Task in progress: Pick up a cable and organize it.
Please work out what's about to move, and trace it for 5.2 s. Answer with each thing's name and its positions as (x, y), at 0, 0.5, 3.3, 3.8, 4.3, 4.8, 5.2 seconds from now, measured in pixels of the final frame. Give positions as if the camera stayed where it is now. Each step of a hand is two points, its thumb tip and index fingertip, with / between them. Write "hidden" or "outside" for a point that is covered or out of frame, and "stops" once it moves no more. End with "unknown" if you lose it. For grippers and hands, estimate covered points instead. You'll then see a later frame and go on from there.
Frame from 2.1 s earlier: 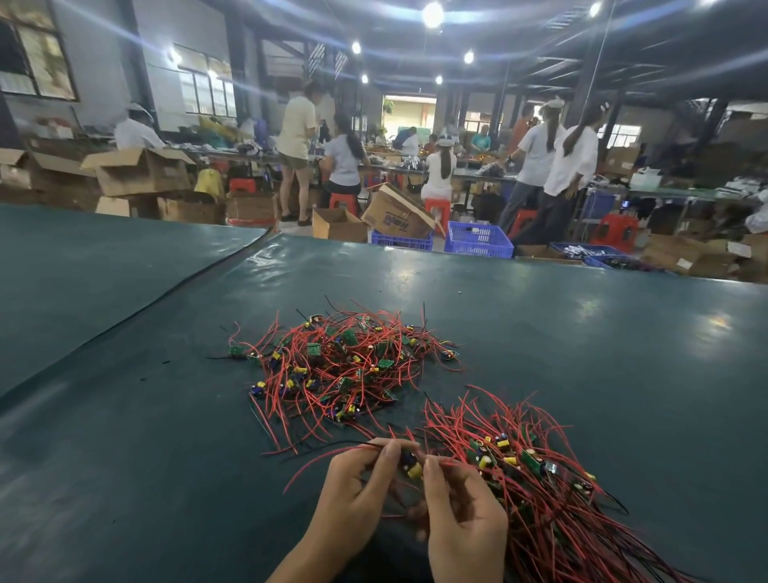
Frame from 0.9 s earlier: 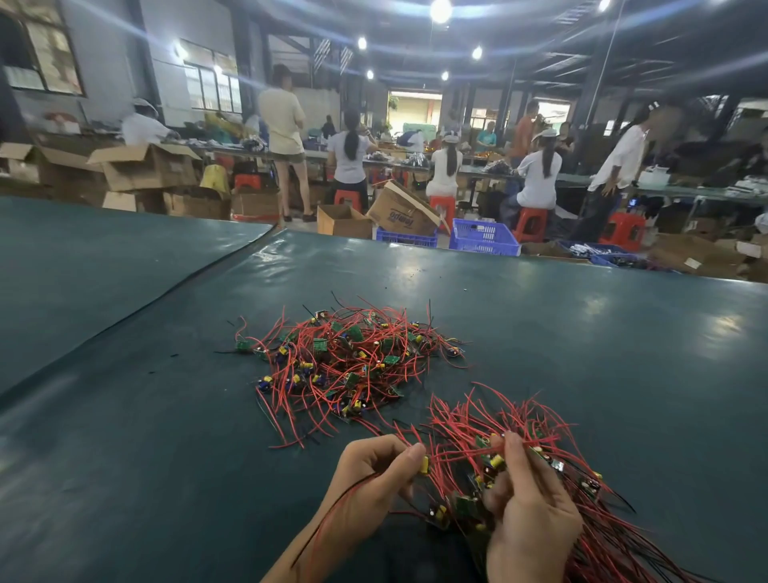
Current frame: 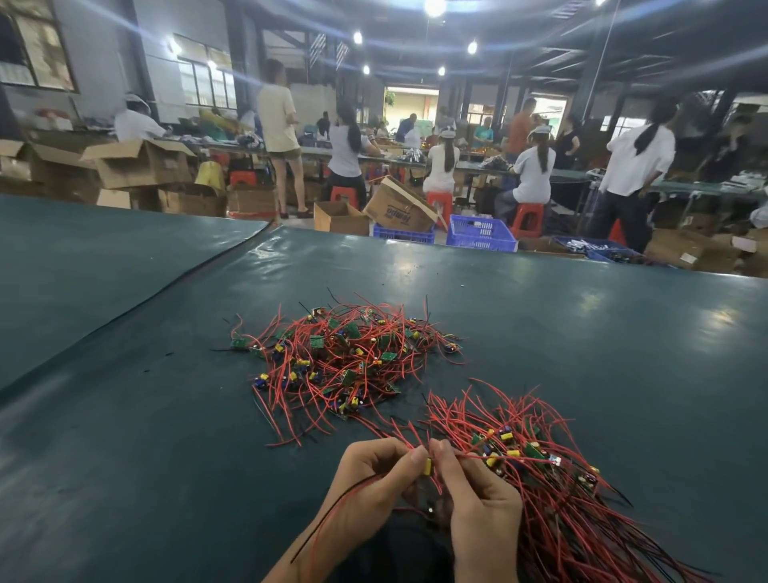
red and black cable with small circuit board: (426, 465) (390, 435) (431, 453) (404, 458) (383, 436) (400, 455) (396, 444)
left hand: (428, 447)/(428, 480) (390, 423)/(396, 449) (424, 435)/(420, 496) (434, 446)/(433, 484) (403, 427)/(394, 484) (426, 443)/(436, 480) (404, 421)/(398, 484)
right hand: (436, 448)/(424, 452) (487, 438)/(472, 426) (446, 441)/(434, 448) (425, 451)/(407, 458) (515, 425)/(501, 425) (423, 444)/(398, 455) (505, 427)/(480, 425)

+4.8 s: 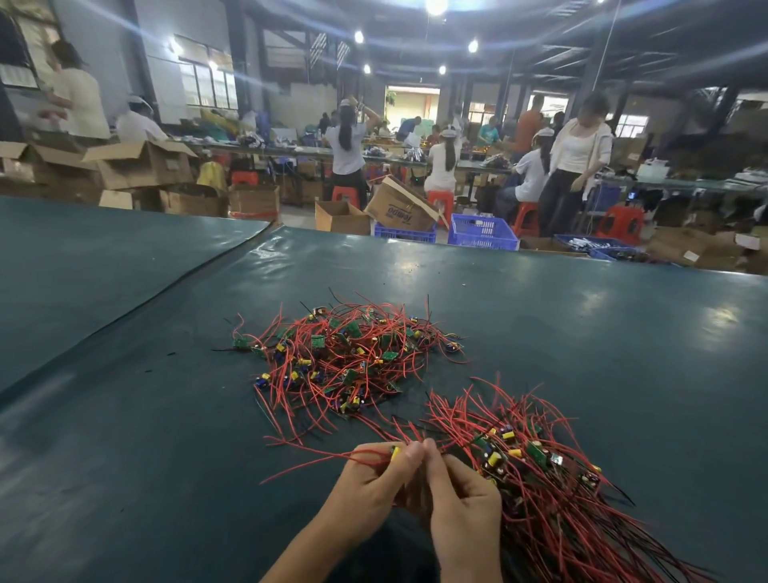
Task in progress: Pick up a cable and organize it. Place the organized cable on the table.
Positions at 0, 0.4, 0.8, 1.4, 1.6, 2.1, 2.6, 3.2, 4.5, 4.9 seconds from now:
red and black cable with small circuit board: (400, 454) (396, 444) (408, 471) hidden hidden hidden hidden hidden hidden hidden
red and black cable with small circuit board: hidden hidden hidden hidden hidden (358, 399) (358, 406) (425, 460) (426, 460) (420, 471)
left hand: (426, 442)/(436, 479) (403, 421)/(397, 483) (411, 439)/(425, 492) (369, 392)/(380, 403) (350, 376)/(354, 354) (353, 387)/(351, 378) (345, 405)/(343, 401) (428, 459)/(432, 448) (427, 448)/(412, 451) (417, 434)/(441, 466)
right hand: (423, 443)/(398, 454) (505, 426)/(480, 424) (416, 450)/(433, 527) (510, 441)/(465, 435) (469, 445)/(435, 445) (444, 447)/(425, 472) (434, 457)/(416, 471) (436, 455)/(411, 456) (432, 459)/(421, 459) (433, 456)/(407, 460)

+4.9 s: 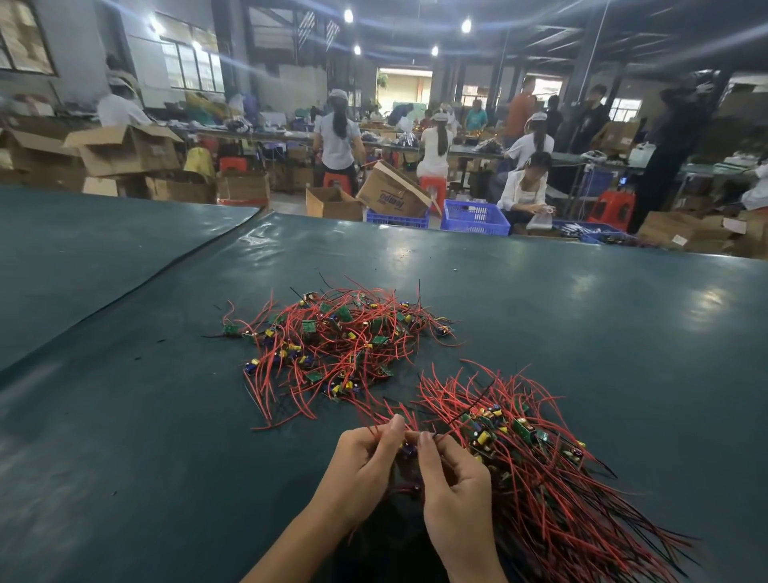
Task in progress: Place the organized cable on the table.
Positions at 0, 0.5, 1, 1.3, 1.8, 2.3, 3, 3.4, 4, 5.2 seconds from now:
red and black cable with small circuit board: (408, 448) (406, 440) (414, 436) (419, 446) (385, 409) (381, 405) (416, 429) (402, 428) (401, 447) hidden
left hand: (405, 413)/(429, 443) (403, 415)/(405, 458) (415, 420)/(415, 453) (419, 425)/(413, 461) (398, 407)/(391, 435) (382, 394)/(392, 428) (421, 420)/(420, 449) (405, 409)/(409, 446) (410, 414)/(428, 451) (314, 412)/(305, 393)
right hand: (420, 434)/(395, 438) (461, 418)/(434, 414) (435, 421)/(414, 425) (441, 416)/(422, 418) (493, 415)/(465, 409) (425, 431)/(411, 410) (423, 427)/(408, 443) (443, 421)/(428, 411) (407, 432)/(384, 457) (476, 415)/(451, 406)

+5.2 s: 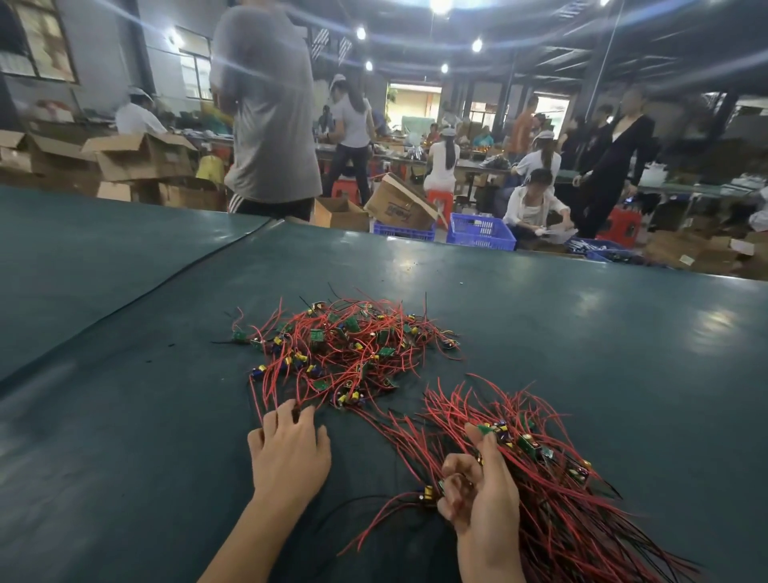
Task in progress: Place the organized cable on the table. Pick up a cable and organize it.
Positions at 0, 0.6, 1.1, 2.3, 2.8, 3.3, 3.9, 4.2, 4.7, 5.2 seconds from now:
red and black cable with small circuit board: hidden (337, 413) (367, 421) (381, 419) (361, 413) (367, 410) (386, 412) (380, 424) (402, 440) (379, 412)
left hand: (321, 421)/(312, 402) (357, 419)/(361, 424) (407, 438)/(416, 452) (398, 419)/(396, 466) (365, 398)/(379, 408) (363, 396)/(349, 383) (376, 405)/(395, 393) (377, 405)/(394, 409) (413, 435)/(400, 423) (384, 407)/(374, 396)
right hand: (484, 430)/(459, 420) (459, 431)/(431, 435) (420, 448)/(405, 449) (409, 468)/(403, 448) (390, 479)/(388, 461) (415, 459)/(419, 438) (422, 447)/(408, 450) (425, 445)/(407, 455) (450, 442)/(434, 435) (418, 455)/(397, 448)

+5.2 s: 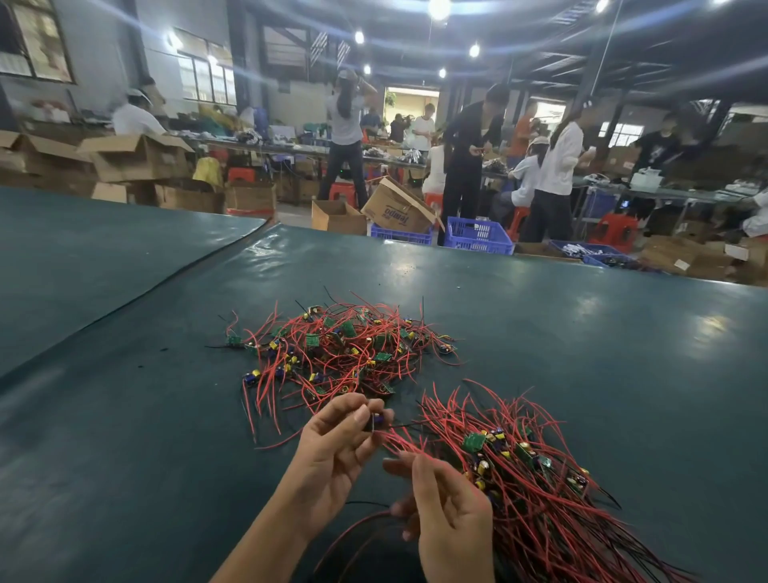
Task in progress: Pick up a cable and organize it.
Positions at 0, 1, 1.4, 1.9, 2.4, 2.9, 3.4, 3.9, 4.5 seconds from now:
red and black cable with small circuit board: (374, 421) (396, 460) (400, 466) (420, 453) (410, 439) (412, 438) (417, 448) (419, 450) (372, 415)
left hand: (380, 416)/(369, 404) (392, 440)/(382, 428) (395, 441)/(405, 434) (414, 446)/(395, 460) (421, 440)/(404, 459) (430, 447)/(410, 435) (427, 444)/(422, 461) (434, 453)/(430, 461) (370, 408)/(381, 426)
right hand: (414, 465)/(393, 457) (400, 469)/(399, 469) (414, 460)/(405, 477) (439, 447)/(426, 446) (428, 446)/(413, 448) (428, 447)/(422, 448) (424, 447)/(409, 457) (442, 438)/(434, 435) (483, 434)/(454, 435)

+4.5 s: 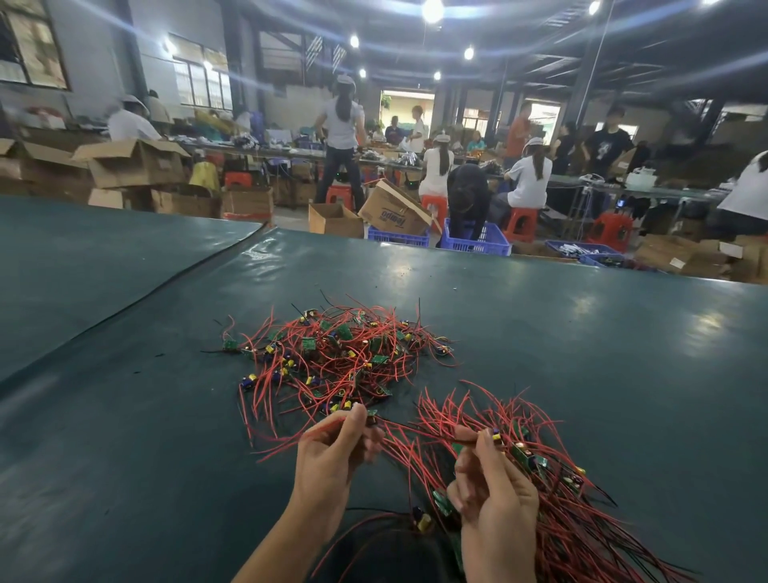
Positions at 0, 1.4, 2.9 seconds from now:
red and black cable with small circuit board: (366, 418) (397, 453) (441, 501)
left hand: (364, 411)/(375, 429) (419, 441)/(424, 471) (449, 504)/(426, 502)
right hand: (476, 435)/(447, 437) (417, 449)/(396, 453) (478, 443)/(435, 491)

